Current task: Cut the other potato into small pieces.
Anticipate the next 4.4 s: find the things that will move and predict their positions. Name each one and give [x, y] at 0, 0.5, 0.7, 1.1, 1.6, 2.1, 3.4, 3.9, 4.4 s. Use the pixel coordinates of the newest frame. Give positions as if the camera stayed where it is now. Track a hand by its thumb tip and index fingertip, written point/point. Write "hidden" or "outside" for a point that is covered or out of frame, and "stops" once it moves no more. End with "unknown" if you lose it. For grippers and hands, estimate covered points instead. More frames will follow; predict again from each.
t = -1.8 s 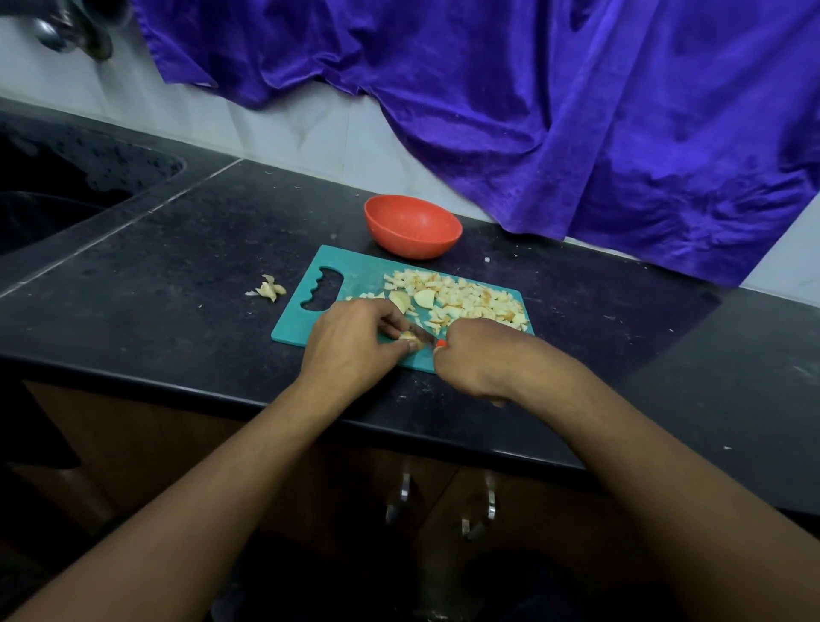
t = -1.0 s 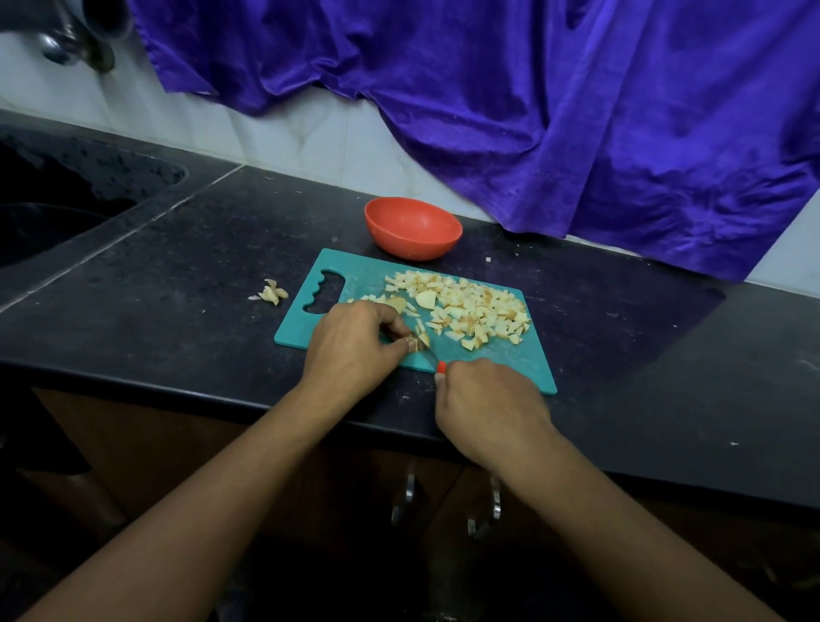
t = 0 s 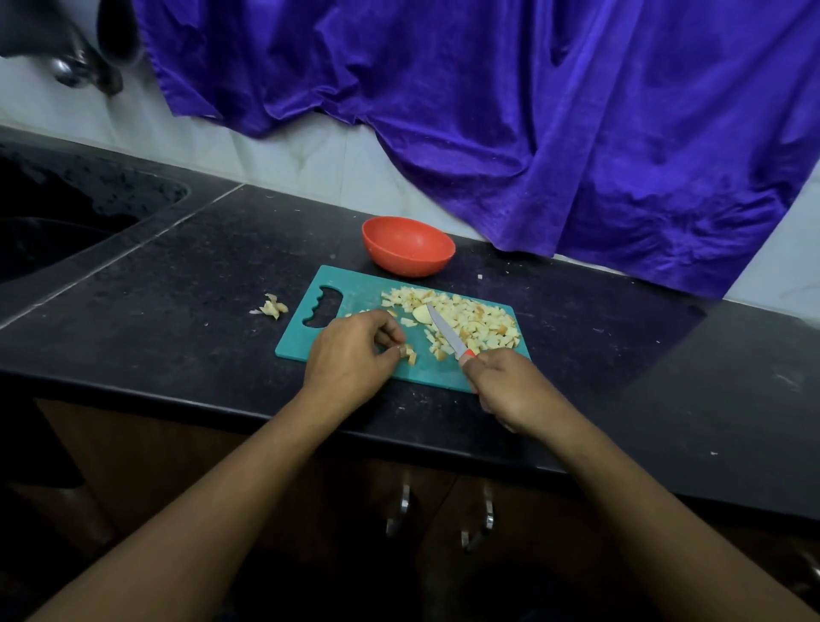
small knife with orange handle: [457, 344] [486, 337] [489, 337] [489, 338] [487, 338] [485, 339] [462, 346] [451, 359] [457, 352]
flat potato slices: [423, 314] hidden hidden hidden hidden [411, 289] [385, 321] [384, 322] [390, 333]
left hand: [403, 348]/[400, 342] [438, 329]/[440, 314] [454, 324]/[454, 306] [447, 331]/[449, 316] [426, 329]/[443, 311] [413, 288]/[415, 281] [396, 324]/[394, 307] [386, 319]/[387, 307] [403, 332]/[394, 317]
right hand: [460, 353]/[470, 389] [487, 346]/[489, 377] [489, 345]/[492, 375] [489, 346]/[490, 376] [487, 346]/[488, 377] [486, 347]/[486, 376] [467, 352]/[472, 388] [457, 371]/[475, 394] [461, 359]/[475, 390]

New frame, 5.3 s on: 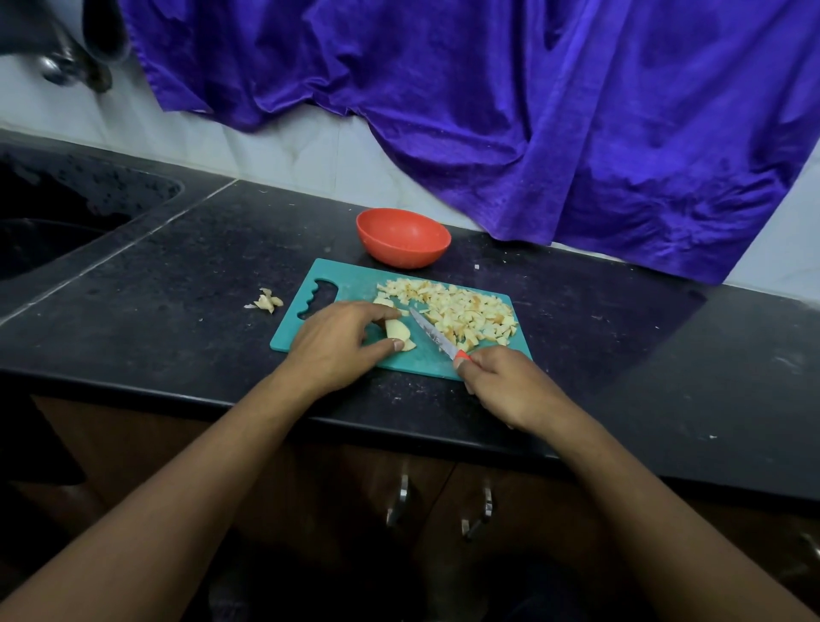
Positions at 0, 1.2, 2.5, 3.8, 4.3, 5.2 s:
small knife with orange handle: [447, 346] [450, 345] [451, 347] [451, 348] [452, 348] [430, 333]
left hand: [405, 338]/[402, 303] [390, 326]/[404, 318] [400, 319]/[402, 309] [409, 343]/[407, 324] [419, 334]/[406, 307] [413, 337]/[402, 322]
right hand: [453, 357]/[464, 387] [454, 357]/[466, 388] [456, 356]/[468, 388] [455, 356]/[468, 387] [453, 355]/[465, 386] [441, 337]/[449, 356]

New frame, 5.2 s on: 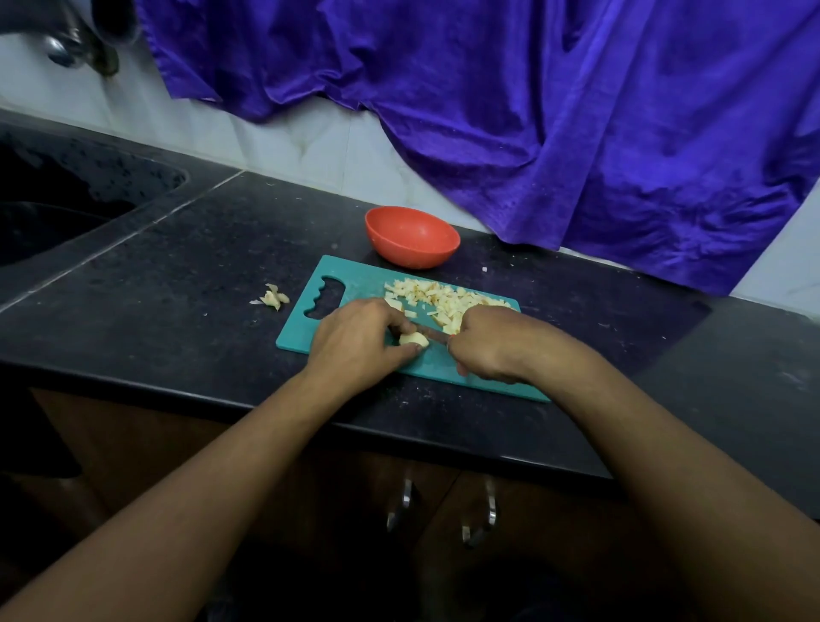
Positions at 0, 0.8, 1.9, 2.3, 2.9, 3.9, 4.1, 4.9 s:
small knife with orange handle: [441, 337] [429, 331] [433, 343] [416, 332] [428, 341] hidden hidden [423, 338]
left hand: [421, 340]/[411, 324] [414, 337]/[408, 332] [411, 337]/[405, 337] [408, 340]/[402, 341] [406, 341]/[406, 336] [398, 344]/[398, 342] stops
right hand: [452, 342]/[459, 362] [446, 338]/[456, 359] [437, 357]/[448, 369] [439, 344]/[445, 360] [435, 357]/[445, 368] [416, 344]/[430, 354] [411, 371]/[415, 370] [435, 351]/[437, 371]

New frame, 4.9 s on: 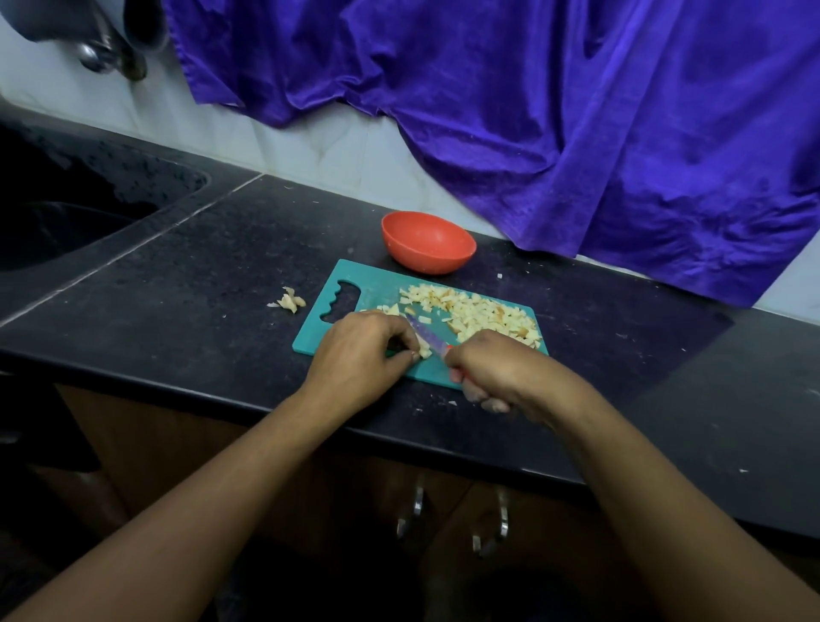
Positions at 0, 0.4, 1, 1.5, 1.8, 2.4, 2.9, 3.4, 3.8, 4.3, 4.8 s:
small knife with orange handle: [438, 345] [470, 349] [469, 358] [490, 354] [492, 354] [491, 353] [485, 355] [470, 369] [465, 376] [451, 380] [468, 350]
left hand: [414, 352]/[415, 347] [407, 338]/[404, 319] [427, 348]/[417, 313] [471, 363]/[434, 322] [482, 364]/[440, 329] [454, 356]/[451, 356] [425, 349]/[406, 314] [416, 342]/[416, 328] [445, 350]/[412, 340] [433, 354]/[426, 327] [431, 353]/[421, 323]
right hand: [450, 359]/[452, 380] [475, 361]/[475, 385] [474, 371]/[478, 401] [491, 360]/[491, 389] [492, 359]/[491, 389] [491, 360]/[490, 389] [485, 363]/[485, 392] [471, 378]/[475, 405] [464, 383]/[472, 413] [448, 393]/[455, 421] [471, 363]/[482, 382]

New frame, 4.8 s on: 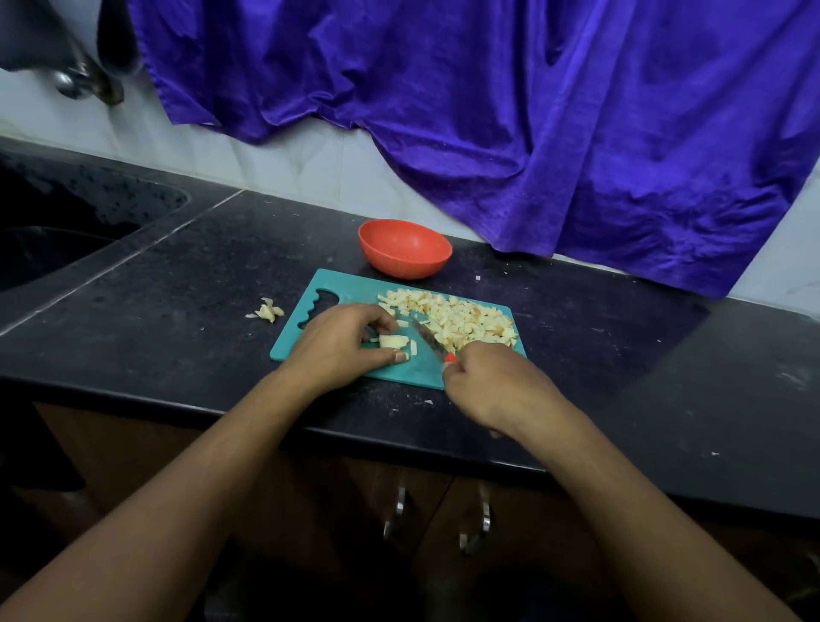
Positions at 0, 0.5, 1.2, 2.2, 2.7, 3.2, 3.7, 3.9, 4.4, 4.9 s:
small knife with orange handle: [439, 349] [408, 339] [408, 343] [408, 369] [402, 353] [396, 336] [409, 358] [392, 331] [401, 360] [396, 357]
left hand: [406, 354]/[397, 326] [398, 350]/[393, 344] [392, 347]/[395, 340] [384, 347]/[386, 342] [383, 348]/[385, 345] [383, 351]/[381, 337] [380, 351]/[381, 347] stops
right hand: [443, 361]/[455, 380] [420, 348]/[433, 360] [424, 354]/[430, 374] [400, 391]/[409, 395] [404, 366]/[413, 377] [418, 346]/[422, 358] [406, 377]/[418, 388] [416, 334]/[425, 358] [396, 390]/[407, 391] [396, 392]/[406, 387]

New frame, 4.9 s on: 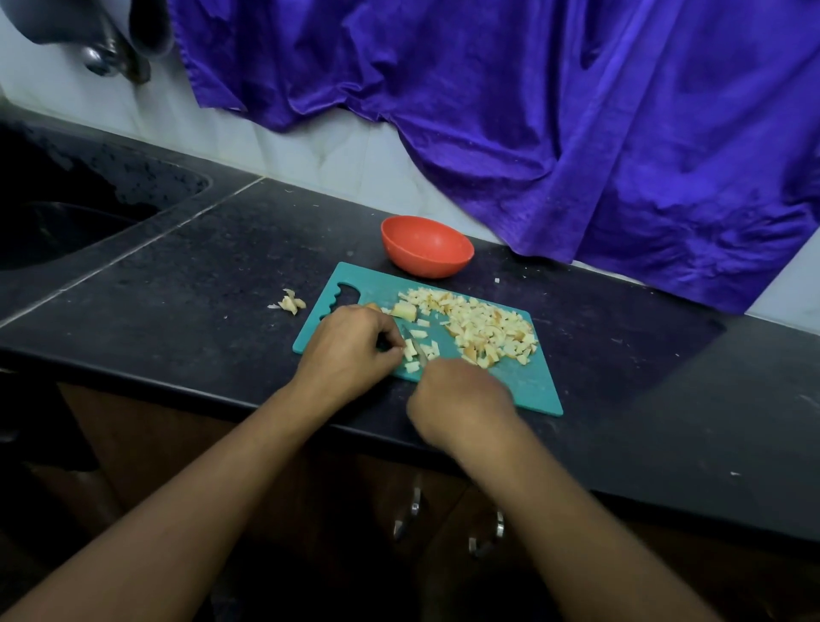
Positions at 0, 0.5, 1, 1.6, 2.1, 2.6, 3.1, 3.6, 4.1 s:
small knife with orange handle: [420, 358] [454, 349] [439, 369] [453, 344] [460, 341] [441, 351] [423, 339] [429, 345] [431, 366]
flat potato slices: [410, 351] [409, 353] [434, 348] hidden hidden hidden hidden hidden hidden
thick potato chunk: [405, 310] [405, 310] [405, 310] [406, 311] [409, 337] [411, 349] stops
left hand: [397, 348]/[401, 348] [387, 330]/[401, 317] [365, 326]/[385, 316] [386, 314]/[395, 305] [409, 333]/[408, 321] [406, 349]/[403, 342] [409, 351]/[403, 349] [406, 350]/[402, 349] [403, 348]/[403, 347]
right hand: [419, 393]/[428, 389] [460, 360]/[458, 392] [444, 379]/[458, 409] [453, 355]/[462, 393] [458, 349]/[465, 389] [447, 356]/[451, 388] [435, 350]/[444, 354] [440, 352]/[448, 365] [426, 388]/[438, 401]

